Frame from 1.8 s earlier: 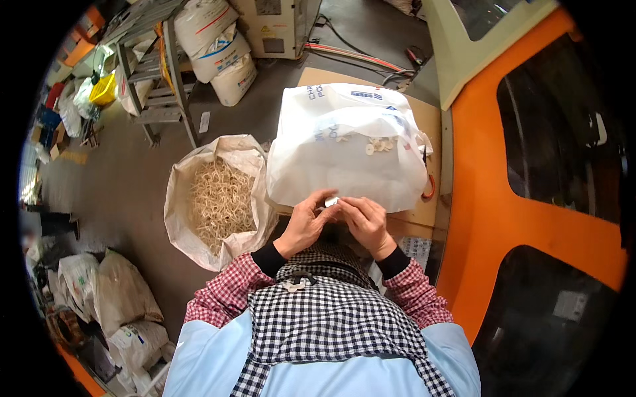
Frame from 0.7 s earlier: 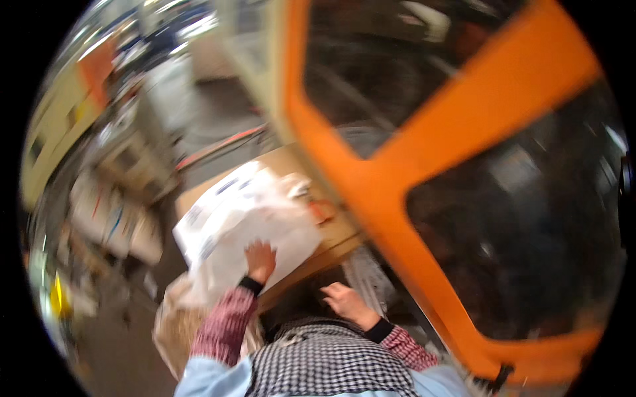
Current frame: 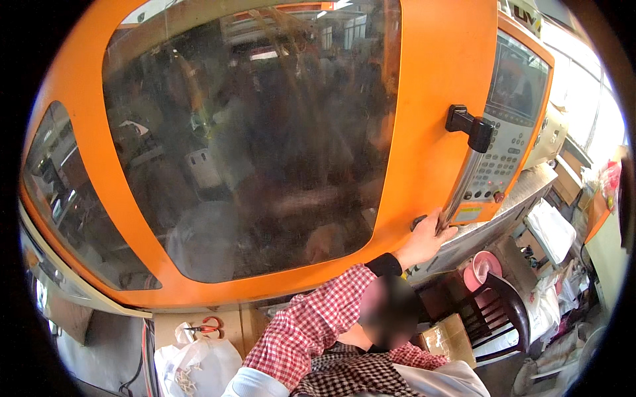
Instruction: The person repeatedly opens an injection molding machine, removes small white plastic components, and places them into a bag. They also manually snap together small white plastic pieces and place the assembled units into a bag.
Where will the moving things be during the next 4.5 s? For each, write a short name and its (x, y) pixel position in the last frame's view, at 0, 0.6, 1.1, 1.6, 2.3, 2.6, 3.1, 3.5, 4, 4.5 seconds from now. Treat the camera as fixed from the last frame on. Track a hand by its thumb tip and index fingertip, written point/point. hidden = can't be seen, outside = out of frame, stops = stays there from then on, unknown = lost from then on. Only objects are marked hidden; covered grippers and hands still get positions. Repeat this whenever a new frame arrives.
orange sliding machine door: (253, 149) (161, 137) (93, 173) (83, 196) (154, 177) stops
white molded plastic runner: hidden hidden (253, 112) (242, 117) (275, 194) (264, 342) (206, 370) stops
left hand: (456, 231)/(445, 220) (340, 262)/(332, 257) (218, 277)/(222, 283) (199, 289)/(200, 296) (275, 310)/(252, 300) (267, 346)/(277, 343) (226, 384)/(230, 386) (295, 302)/(299, 305) (318, 251)/(319, 256) (317, 232)/(325, 234)
right hand: (341, 324)/(337, 322) (397, 261)/(390, 260) (260, 150)/(256, 151) (257, 113)/(252, 121) (304, 196)/(299, 198) (279, 335)/(266, 327) (341, 236)/(338, 234) (330, 247)/(325, 241) (335, 242)/(333, 240) (332, 235)/(329, 232)

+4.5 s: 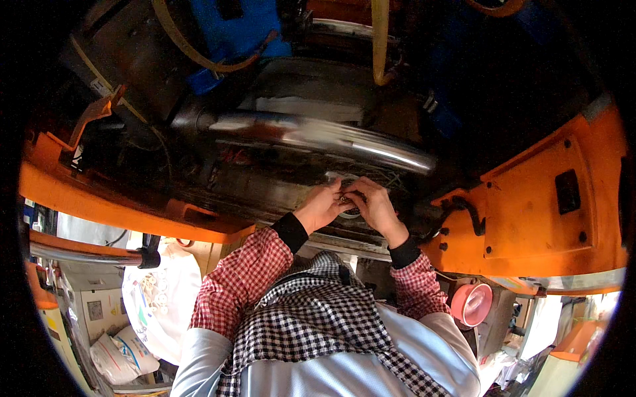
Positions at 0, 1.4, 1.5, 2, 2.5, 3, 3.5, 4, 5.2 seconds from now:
handful of small metal inserts: (344, 196) (317, 184) (318, 181) (286, 200) (282, 202) (274, 199) (274, 171) (280, 179) (267, 192)
left hand: (338, 178)/(347, 185) (308, 186)/(317, 179) (305, 185)/(314, 179) (282, 193)/(292, 192) (279, 193)/(290, 191) (269, 189)/(279, 187) (271, 163)/(281, 179) (277, 171)/(289, 181) (264, 184)/(273, 185)
right hand: (353, 194)/(351, 189) (325, 184)/(324, 176) (324, 179)/(323, 171) (321, 23)/(322, 21) (307, 14)/(312, 11) (304, 25)/(315, 9) (280, 173)/(279, 164) (311, 18)/(314, 16) (311, 10)/outside

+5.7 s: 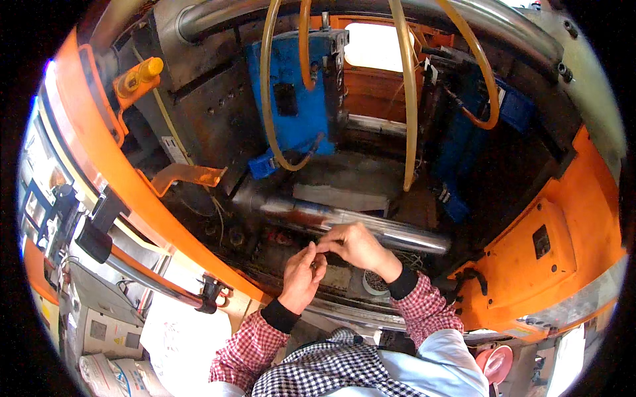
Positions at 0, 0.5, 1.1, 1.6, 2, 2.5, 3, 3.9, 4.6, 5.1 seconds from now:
handful of small metal inserts: (316, 249) (316, 277) (313, 275) (311, 272) (319, 268) hidden hidden hidden hidden hidden
left hand: (314, 247)/(322, 251) (314, 273)/(325, 272) (312, 269)/(322, 274) (310, 264)/(318, 271) (313, 259)/(330, 269) (305, 288)/(323, 293) (310, 283)/(326, 292) (311, 292)/(323, 298) (313, 296)/(323, 303) (200, 308)/(174, 297)
right hand: (327, 236)/(326, 231) (345, 83)/(348, 83) (342, 91)/(342, 81) (325, 228)/(325, 221) (331, 259)/(330, 254) (349, 69)/(351, 69) (342, 65)/(344, 65) (344, 92)/(339, 81) (352, 119)/(346, 106) (354, 126)/(353, 116)

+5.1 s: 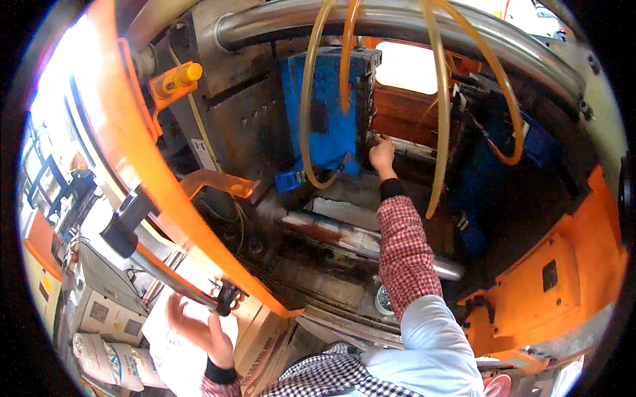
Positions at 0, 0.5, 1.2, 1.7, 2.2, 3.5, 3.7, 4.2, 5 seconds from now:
orange sliding machine door: (144, 179) (161, 148) (305, 254) (171, 288) stops
white molded plastic runner: hidden hidden (186, 334) (186, 334) hidden outside (187, 394) (188, 385) (179, 382)
white plastic disc piece: hidden hidden hidden hidden hidden outside (209, 396) (213, 379) hidden
white plastic disc piece: hidden hidden hidden hidden hidden outside outside (201, 385) (191, 384)
white plastic disc piece: hidden hidden hidden hidden hidden outside outside (175, 391) (161, 384)
white plastic disc piece: hidden hidden hidden hidden hidden outside outside (189, 389) (176, 384)
left hand: (212, 310)/(188, 296) (249, 315)/(243, 300) (476, 391)/(482, 370) (480, 391)/(495, 358) outside/(239, 396) outside outside (203, 391)/(200, 387) (190, 387)/(191, 386)
right hand: (376, 147)/(375, 137) (336, 354)/(341, 349) (340, 361)/(340, 361) (326, 348)/(323, 346) (206, 334)/(195, 328) outside (214, 394)/(208, 393) (211, 375)/(218, 379) (194, 387)/(185, 381)

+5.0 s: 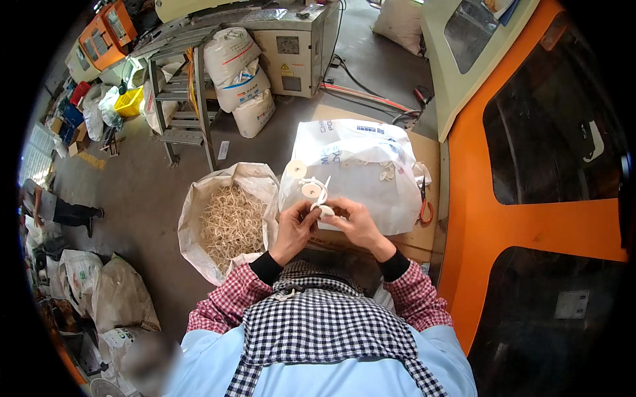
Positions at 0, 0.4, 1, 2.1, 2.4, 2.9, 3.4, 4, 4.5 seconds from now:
white molded plastic runner: (319, 196) (316, 213) (317, 213) (311, 220) (306, 231) (329, 241) (292, 187) (302, 237) (287, 225)
white plastic disc piece: (325, 211) (321, 234) (331, 226) hidden hidden hidden hidden hidden hidden
white plastic disc piece: (297, 170) (307, 180) (308, 196) (320, 204) (307, 216) (332, 219) (362, 173) hidden hidden
white plastic disc piece: (311, 191) (308, 201) hidden hidden hidden hidden (306, 199) (310, 248) (299, 247)
left hand: (319, 211)/(320, 211) (313, 224)/(318, 225) (315, 218)/(319, 219) (300, 223)/(301, 214) (308, 229)/(317, 232) (309, 238)/(316, 227) (300, 203)/(306, 204) (306, 235)/(312, 237) (290, 232)/(295, 234)
right hand: (325, 220)/(323, 202) (329, 234)/(329, 223) (337, 222)/(331, 230) (326, 207)/(327, 200) (315, 220)/(313, 207) (332, 213)/(329, 222) (352, 170)/(350, 174) (319, 253)/(305, 235) (296, 241)/(292, 240)

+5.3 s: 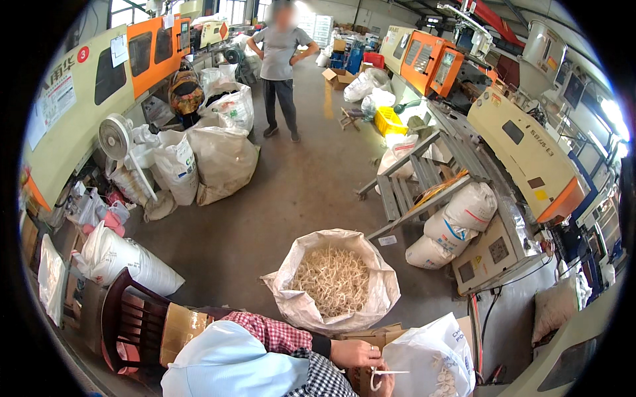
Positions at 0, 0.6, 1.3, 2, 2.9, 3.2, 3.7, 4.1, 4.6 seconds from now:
left hand: (369, 366)/(378, 361) (349, 291)/(348, 287) outside outside unknown
right hand: (369, 372)/(376, 361) (432, 380)/(432, 377) unknown

